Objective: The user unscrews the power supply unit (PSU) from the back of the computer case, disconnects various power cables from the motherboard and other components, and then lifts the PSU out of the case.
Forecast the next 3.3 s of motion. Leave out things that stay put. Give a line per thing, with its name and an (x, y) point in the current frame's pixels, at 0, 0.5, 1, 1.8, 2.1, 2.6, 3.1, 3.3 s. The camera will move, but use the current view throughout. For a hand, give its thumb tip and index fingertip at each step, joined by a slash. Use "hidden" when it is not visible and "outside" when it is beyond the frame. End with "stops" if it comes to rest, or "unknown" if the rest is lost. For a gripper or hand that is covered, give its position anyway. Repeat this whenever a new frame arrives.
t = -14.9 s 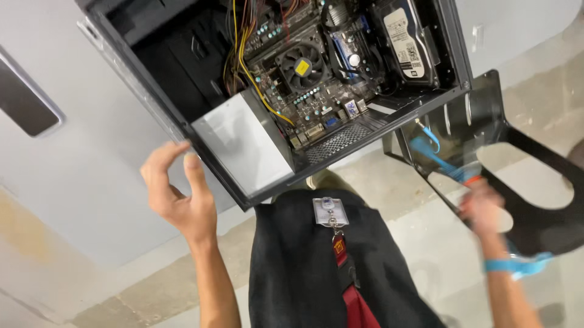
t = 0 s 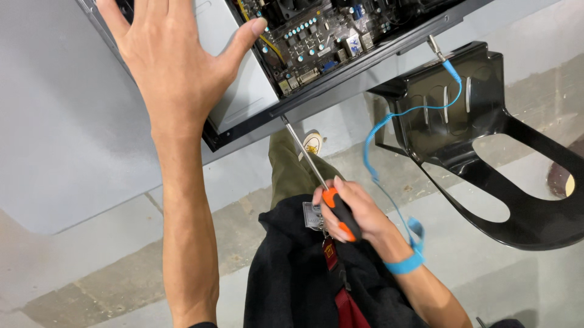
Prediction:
orange and black screwdriver: (328, 192) (332, 186) (337, 186) (325, 125) (322, 131) (329, 202) (325, 190) (328, 189)
right hand: (332, 181)/(316, 201) (324, 188)/(320, 179) (321, 183)/(317, 177) (287, 119)/(285, 127) (285, 120)/(284, 125) (323, 211)/(315, 190) (323, 203)/(314, 181) (325, 202)/(318, 180)

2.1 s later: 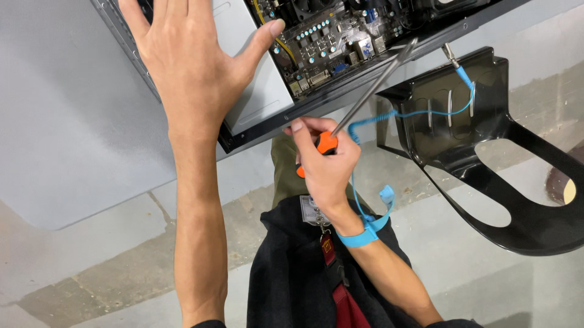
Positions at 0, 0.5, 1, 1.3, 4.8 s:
orange and black screwdriver: (335, 134) (337, 204) (334, 192) (336, 191) (334, 167)
right hand: (298, 123)/(297, 128) (331, 213)/(323, 192) (331, 206)/(323, 183) (333, 205)/(327, 182) (306, 156)/(299, 147)

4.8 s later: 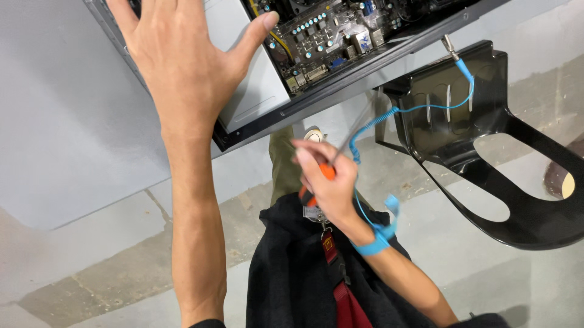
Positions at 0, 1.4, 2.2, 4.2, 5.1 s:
orange and black screwdriver: (331, 164) (338, 168) (328, 192) (325, 186) (323, 177)
right hand: (302, 154)/(296, 144) (327, 168)/(314, 146) (322, 195)/(319, 173) (319, 175)/(315, 183) (313, 167)/(299, 174)

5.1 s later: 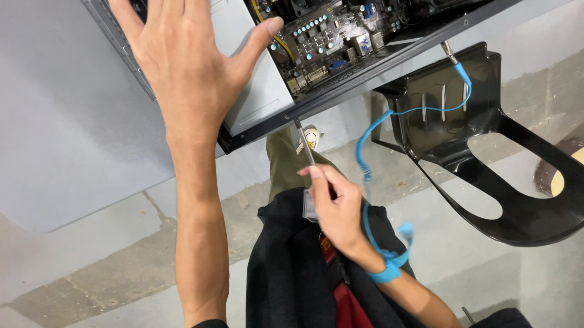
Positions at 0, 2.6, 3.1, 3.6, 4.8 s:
orange and black screwdriver: (323, 179) (330, 188) (327, 188) (329, 187) (336, 133)
right hand: (314, 170)/(300, 176) (315, 198)/(333, 191) (313, 197)/(330, 190) (314, 188)/(328, 191) (296, 122)/(300, 121)

